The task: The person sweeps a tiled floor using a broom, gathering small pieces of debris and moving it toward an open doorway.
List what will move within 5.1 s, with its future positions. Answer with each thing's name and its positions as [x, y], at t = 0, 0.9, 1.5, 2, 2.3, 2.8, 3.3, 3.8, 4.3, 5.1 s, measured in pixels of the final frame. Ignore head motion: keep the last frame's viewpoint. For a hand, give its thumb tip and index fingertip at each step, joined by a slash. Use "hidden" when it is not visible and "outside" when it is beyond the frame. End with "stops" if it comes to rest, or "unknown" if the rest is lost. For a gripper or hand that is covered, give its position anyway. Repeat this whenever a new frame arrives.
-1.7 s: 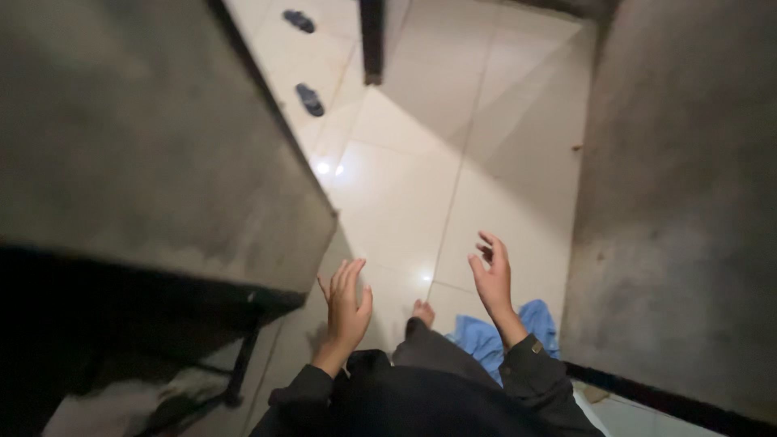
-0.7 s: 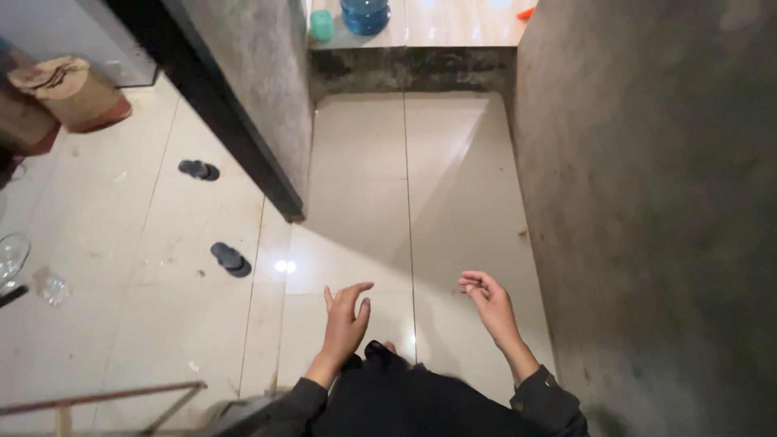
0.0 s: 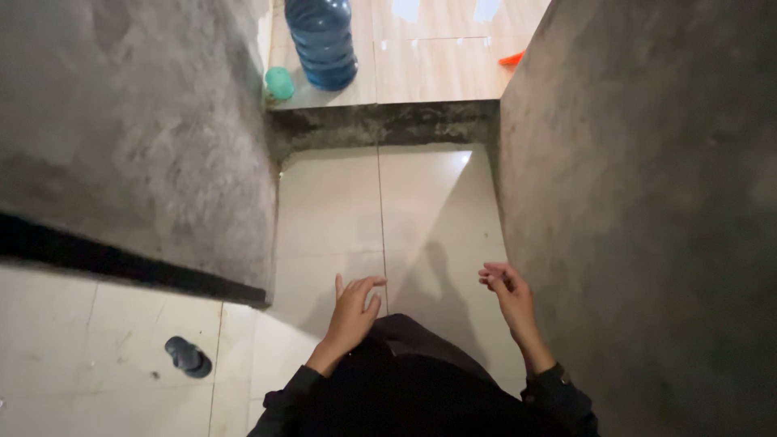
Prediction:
orange broom with pale blue handle: [512, 59] [512, 59] [512, 59] [512, 59] [512, 59] [623, 45] outside [532, 4] outside outside
left hand: [378, 295]/[384, 283] [386, 30]/[391, 27] outside outside outside outside outside outside outside outside
right hand: [493, 276]/[486, 268] [475, 61]/[472, 57] outside outside outside outside outside outside outside outside

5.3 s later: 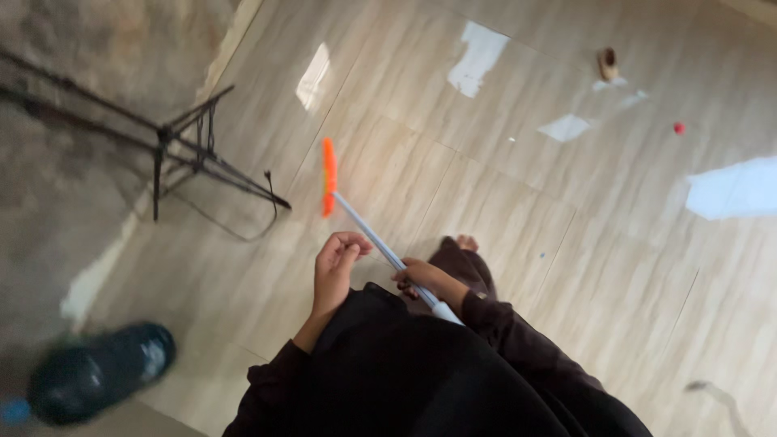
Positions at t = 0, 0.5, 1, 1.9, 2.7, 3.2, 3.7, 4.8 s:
orange broom with pale blue handle: [363, 225] [446, 189] [435, 135] [529, 21] [340, 50] outside outside outside
left hand: [355, 247]/[362, 241] [428, 201]/[429, 195] [397, 141]/[400, 134] outside outside outside outside outside
right hand: [397, 281]/[396, 274] [486, 211]/[483, 204] [495, 162]/[488, 137] [548, 25]/[549, 17] [371, 23]/[373, 19] outside outside outside

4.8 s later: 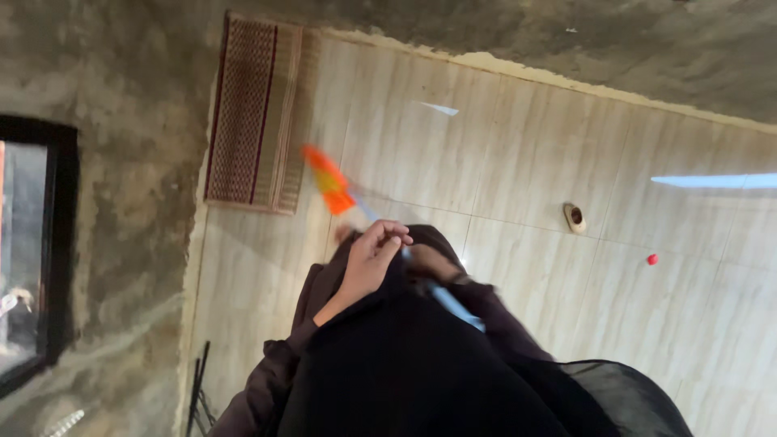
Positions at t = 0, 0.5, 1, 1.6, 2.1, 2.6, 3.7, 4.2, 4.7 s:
orange broom with pale blue handle: [369, 214] [475, 167] [417, 117] [626, 184] [576, 176] [685, 171] [776, 207] [621, 231] outside
small beige shoe: [574, 217] [574, 217] [574, 217] [574, 217] [574, 217] [574, 217] [574, 217] [574, 217] outside
left hand: [398, 240]/[404, 233] [406, 156]/[415, 156] [490, 145]/[495, 145] [647, 146]/[651, 146] [700, 176]/[701, 179] [771, 125]/[769, 131] outside outside outside
right hand: [415, 267]/[409, 256] [466, 232]/[474, 218] [458, 177]/[456, 175] [601, 227]/[612, 217] [579, 242]/[573, 231] [638, 205]/[649, 206] [726, 208]/[719, 219] [626, 177]/[609, 188] [767, 136]/[758, 152]

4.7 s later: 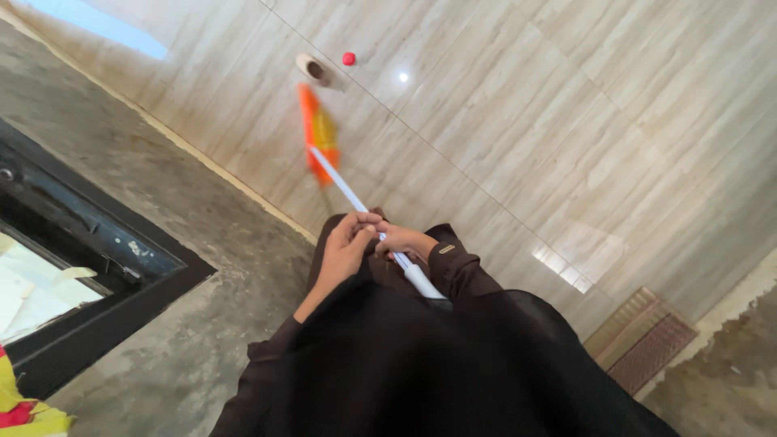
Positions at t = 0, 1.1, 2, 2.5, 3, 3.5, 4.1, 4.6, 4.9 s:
orange broom with pale blue handle: [344, 188] [463, 139] [626, 83] outside outside outside outside outside outside
small beige shoe: [313, 69] [273, 45] stops
left hand: [371, 229]/[378, 220] [416, 117]/[423, 112] outside outside outside outside outside outside outside
right hand: [379, 254]/[363, 225] [452, 197]/[464, 185] [594, 137]/[609, 134] [443, 38]/[428, 14] outside outside outside outside outside

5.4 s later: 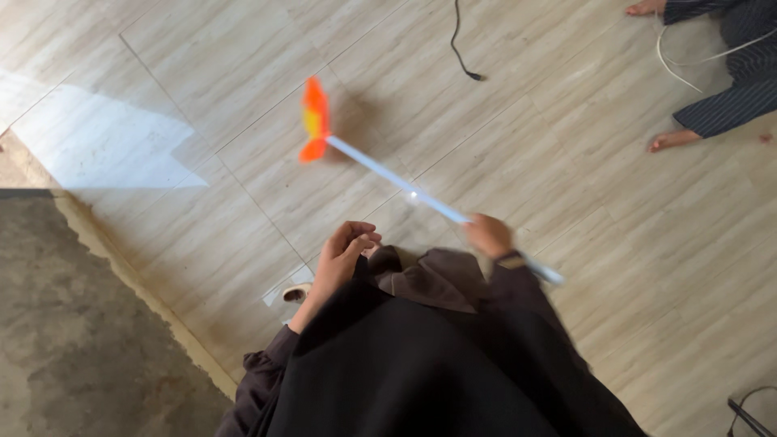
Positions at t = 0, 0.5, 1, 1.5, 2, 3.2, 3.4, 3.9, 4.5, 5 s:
orange broom with pale blue handle: [395, 180] [614, 141] [437, 65] outside outside outside outside outside outside outside
left hand: [364, 237]/[372, 228] [405, 158]/[413, 155] [450, 69]/[456, 66] [476, 10]/[483, 9] outside outside outside outside outside outside
right hand: [464, 223]/[470, 224] [627, 175]/[629, 180] [483, 96]/[485, 101] [638, 57]/[641, 62] [548, 16]/[553, 21] outside outside outside outside outside

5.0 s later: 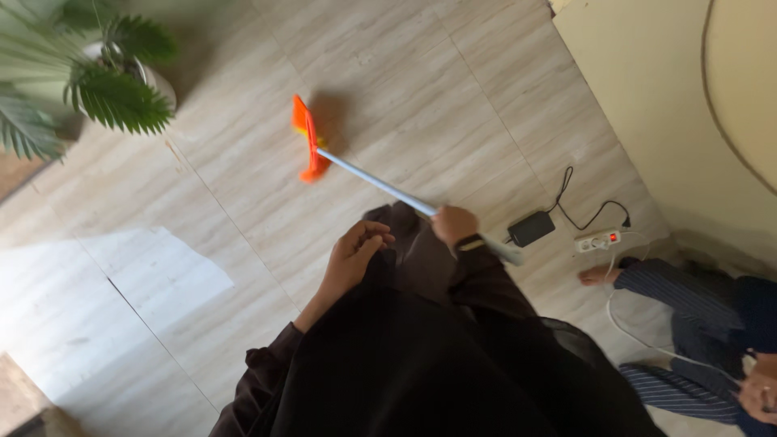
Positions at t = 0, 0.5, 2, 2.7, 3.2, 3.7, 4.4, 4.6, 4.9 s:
orange broom with pale blue handle: [373, 180] [607, 175] outside [568, 26] [610, 20] [587, 1] [579, 20] [602, 9] [611, 23]
left hand: [377, 238]/[386, 229] [446, 141]/[455, 138] outside [539, 1]/[543, 0] [534, 5]/[538, 6] [548, 14]/[549, 13] [557, 26]/[558, 25] [554, 29]/[554, 28] [548, 33]/[548, 33]
right hand: [434, 216]/[441, 217] [627, 245]/[632, 246] [593, 62]/[596, 63] [610, 90]/[606, 86] [631, 95]/[633, 91] [607, 82]/[609, 74] [611, 88]/[608, 84] [612, 87]/[613, 77] [624, 92]/[625, 88]

